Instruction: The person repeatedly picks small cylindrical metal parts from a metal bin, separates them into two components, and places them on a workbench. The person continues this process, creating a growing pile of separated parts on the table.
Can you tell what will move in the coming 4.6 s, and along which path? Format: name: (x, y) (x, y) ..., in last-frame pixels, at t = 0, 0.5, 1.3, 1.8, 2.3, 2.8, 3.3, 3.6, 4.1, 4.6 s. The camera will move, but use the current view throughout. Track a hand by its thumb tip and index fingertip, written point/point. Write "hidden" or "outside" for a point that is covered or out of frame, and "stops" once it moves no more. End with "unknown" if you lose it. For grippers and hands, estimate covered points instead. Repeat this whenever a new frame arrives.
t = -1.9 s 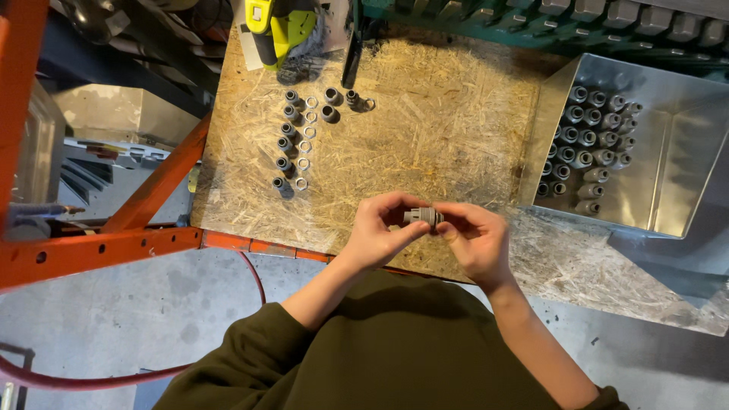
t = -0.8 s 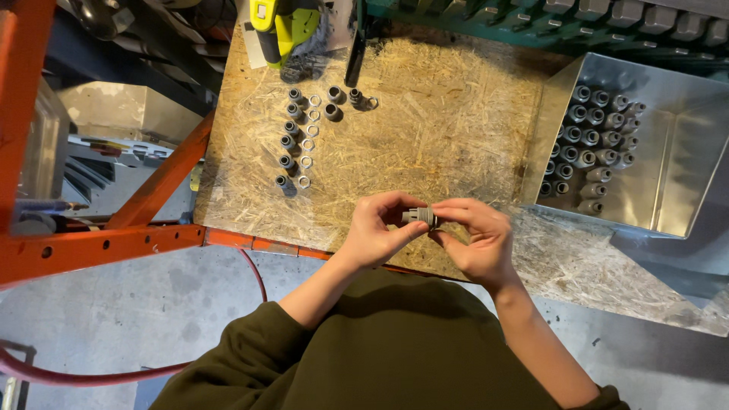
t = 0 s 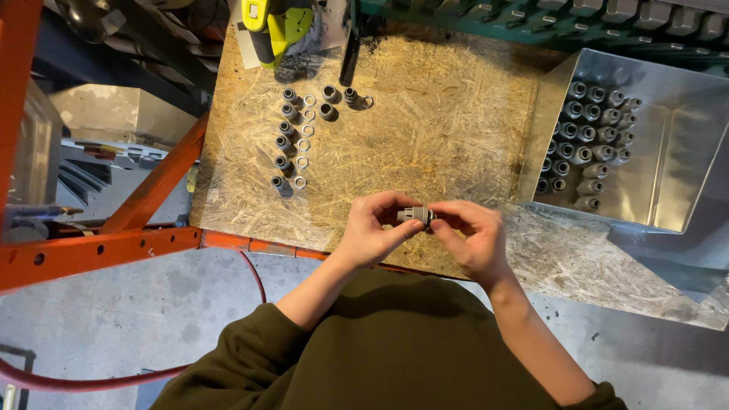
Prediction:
gray threaded connector body: (413, 215) (414, 216) (415, 215) (415, 214) (415, 212) (413, 217) (384, 187) (349, 138) (347, 117) (347, 113)
silver locknut ring: (431, 216) (431, 217) (433, 217) (433, 217) (433, 216) (425, 215) (416, 195) (407, 177) (394, 158) (376, 133)
left hand: (422, 223)/(418, 204) (423, 225)/(420, 207) (422, 224)/(419, 207) (421, 222)/(418, 204) (422, 220)/(419, 203) (419, 210)/(417, 211) (394, 185)/(391, 184) (360, 150)/(349, 135) (351, 130)/(342, 106) (352, 139)/(336, 102)
right hand: (426, 225)/(430, 206) (423, 231)/(428, 210) (421, 235)/(431, 207) (425, 225)/(430, 206) (423, 230)/(427, 209) (425, 224)/(424, 223) (413, 205)/(414, 194) (402, 188)/(407, 172) (390, 170)/(395, 153) (372, 143)/(380, 124)

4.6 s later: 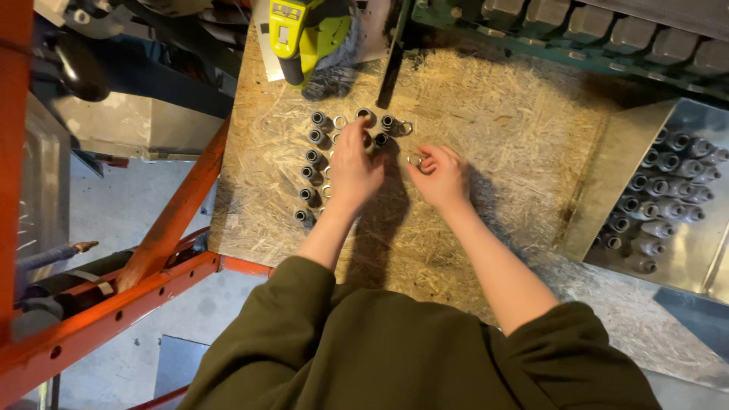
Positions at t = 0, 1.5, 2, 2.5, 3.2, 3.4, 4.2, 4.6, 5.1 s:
silver locknut ring: (415, 161) (403, 141) stops
gray threaded connector body: (689, 214) (689, 214) (689, 214) (682, 219) (638, 282) (493, 305) (455, 317) (461, 327) (460, 328)
gray domed connector cap: (694, 214) (694, 214) (694, 214) (687, 217) (635, 279) (484, 304) (442, 317) (447, 329) (446, 330)
silver locknut ring: hidden hidden hidden hidden hidden (488, 289) (459, 296) (465, 304) (463, 304)
left hand: (386, 163)/(372, 124) (411, 233)/(413, 217) (432, 240)/(434, 226) (429, 245)/(430, 231) (436, 263)/(440, 245) (462, 293)/(470, 261) (447, 294)/(441, 273) (449, 310)/(445, 280) (449, 283)/(441, 283)
right hand: (408, 167)/(418, 148) (486, 223)/(495, 210) (631, 254)/(659, 253) (656, 216)/(677, 196) (598, 256)/(622, 245) (468, 294)/(486, 276) (452, 299)/(459, 290) (451, 308)/(460, 289) (448, 310)/(457, 302)

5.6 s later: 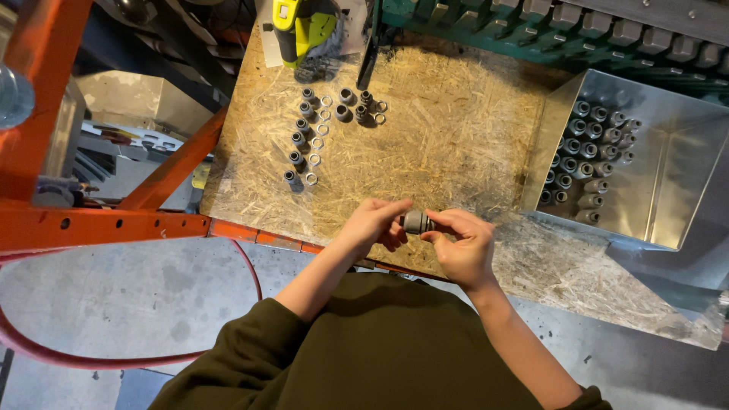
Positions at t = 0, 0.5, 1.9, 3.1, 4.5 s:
gray threaded connector body: (426, 222) (426, 222) (434, 216) (437, 217) (444, 212)
gray domed connector cap: (413, 222) (413, 221) (423, 212) (425, 213) (373, 170)
silver locknut ring: (432, 223) (431, 224) (434, 219) (439, 220) (454, 216)
left hand: (416, 206)/(410, 224) (414, 220)/(417, 208) (418, 204)/(415, 215) (427, 228)/(427, 195) (382, 181)/(374, 161)
right hand: (419, 230)/(428, 215) (420, 227)/(430, 213) (425, 224)/(431, 209) (428, 224)/(436, 209) (440, 220)/(452, 208)

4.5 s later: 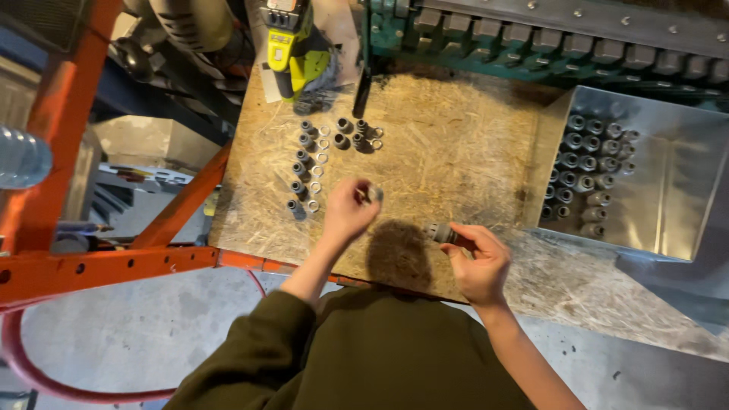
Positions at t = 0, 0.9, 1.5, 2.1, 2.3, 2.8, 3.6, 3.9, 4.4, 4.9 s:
gray threaded connector body: (440, 233) (442, 248) (430, 238) stops
gray domed connector cap: (371, 194) (339, 154) stops
silver locknut ring: (451, 236) (453, 251) (441, 239) stops
left hand: (381, 203)/(373, 184) (343, 164)/(332, 146) (431, 248)/(434, 223) (430, 250)/(427, 229) (428, 250)/(424, 232) (429, 250)/(426, 233) (428, 249)/(425, 233) (427, 248)/(424, 232) (430, 250)/(425, 228) (425, 250)/(418, 228)
right hand: (438, 241)/(449, 228) (440, 256)/(453, 242) (433, 240)/(437, 232) (432, 244)/(435, 231) (433, 251)/(435, 235) (435, 247)/(435, 234) (432, 245)/(432, 235) (435, 243)/(429, 236) (430, 247)/(433, 233) (430, 251)/(437, 226)

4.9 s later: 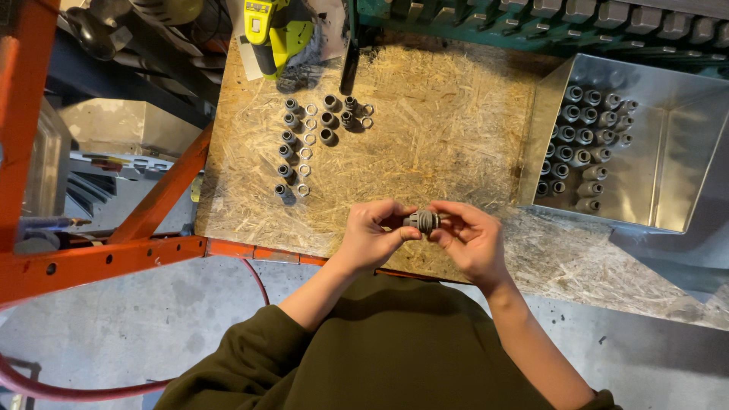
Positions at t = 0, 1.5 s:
right hand: (426, 234)/(432, 208) (424, 232)/(431, 230)

